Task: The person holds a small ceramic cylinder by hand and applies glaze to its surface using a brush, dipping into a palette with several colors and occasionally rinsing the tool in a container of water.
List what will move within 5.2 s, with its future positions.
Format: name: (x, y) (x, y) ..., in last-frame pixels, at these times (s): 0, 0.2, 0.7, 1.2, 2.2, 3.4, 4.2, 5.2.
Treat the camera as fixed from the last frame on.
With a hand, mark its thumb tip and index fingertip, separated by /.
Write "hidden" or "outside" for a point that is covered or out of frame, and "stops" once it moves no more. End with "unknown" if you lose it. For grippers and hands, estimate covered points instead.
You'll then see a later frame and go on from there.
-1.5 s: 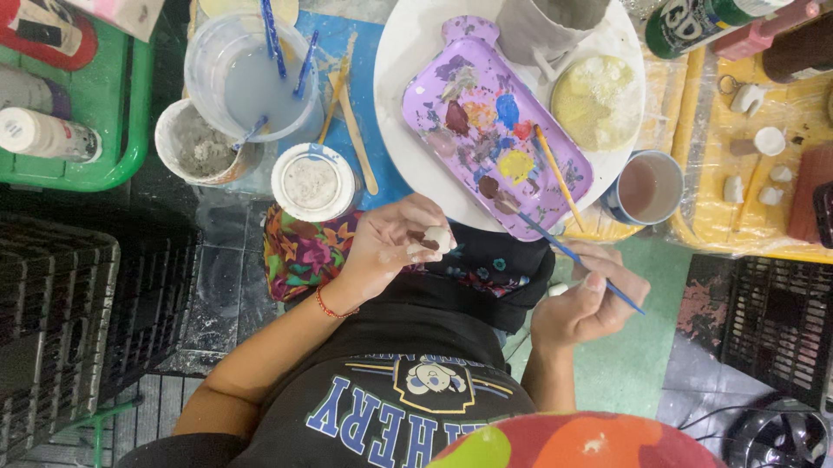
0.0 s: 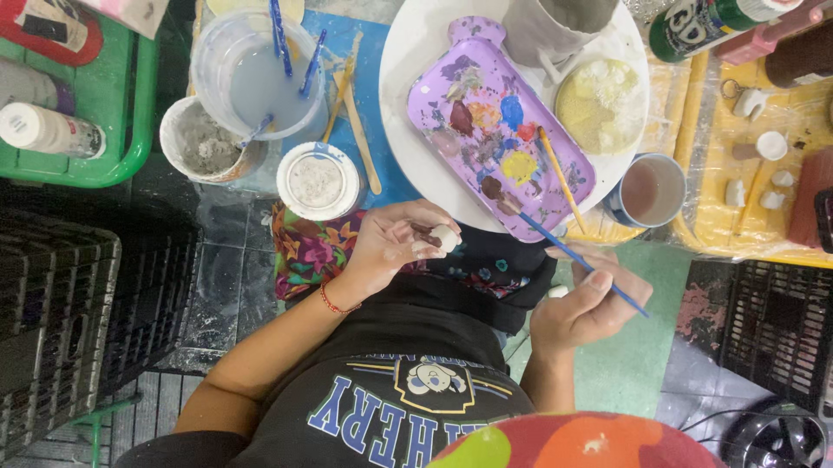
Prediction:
small white and brown ceramic piece: (441, 238) (441, 237) (441, 236) (440, 248) (458, 294) (458, 307) (457, 311) (465, 299)
long blue paintbrush: (577, 259) (549, 260) (565, 271) (586, 269) (616, 284) (614, 292) (595, 290) (601, 270)
left hand: (443, 239)/(454, 218) (441, 236)/(451, 217) (442, 240)/(454, 215) (444, 248)/(452, 219) (445, 296)/(462, 277) (448, 303)/(453, 254) (446, 306)/(450, 255) (450, 302)/(457, 271)
right hand: (605, 273)/(599, 262) (574, 278)/(562, 265) (577, 282)/(564, 264) (635, 295)/(630, 279) (680, 284)/(642, 278) (659, 289)/(633, 282) (634, 285)/(614, 277) (642, 258)/(617, 261)

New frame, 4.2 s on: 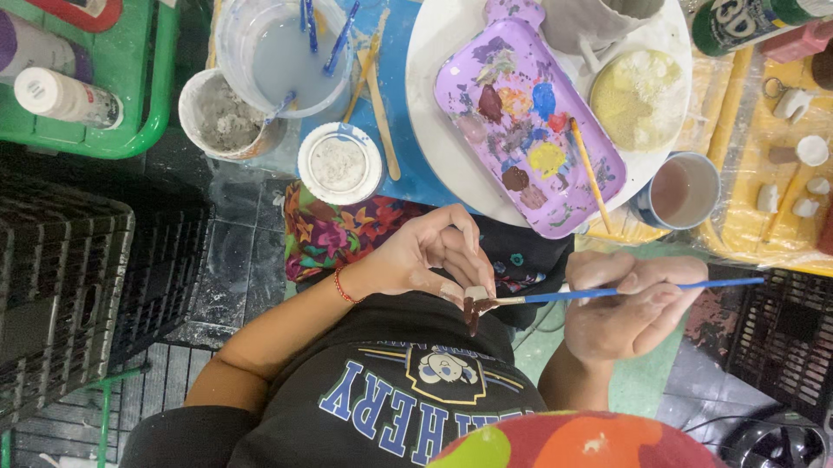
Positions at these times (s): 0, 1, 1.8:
small white and brown ceramic piece: (475, 304) (484, 292) (484, 289)
long blue paintbrush: (620, 291) (629, 271) (634, 278)
left hand: (464, 298)/(470, 247) (468, 295)/(477, 264) (466, 291)/(479, 267)
right hand: (663, 288)/(640, 278) (675, 261)/(646, 263) (671, 276)/(648, 262)

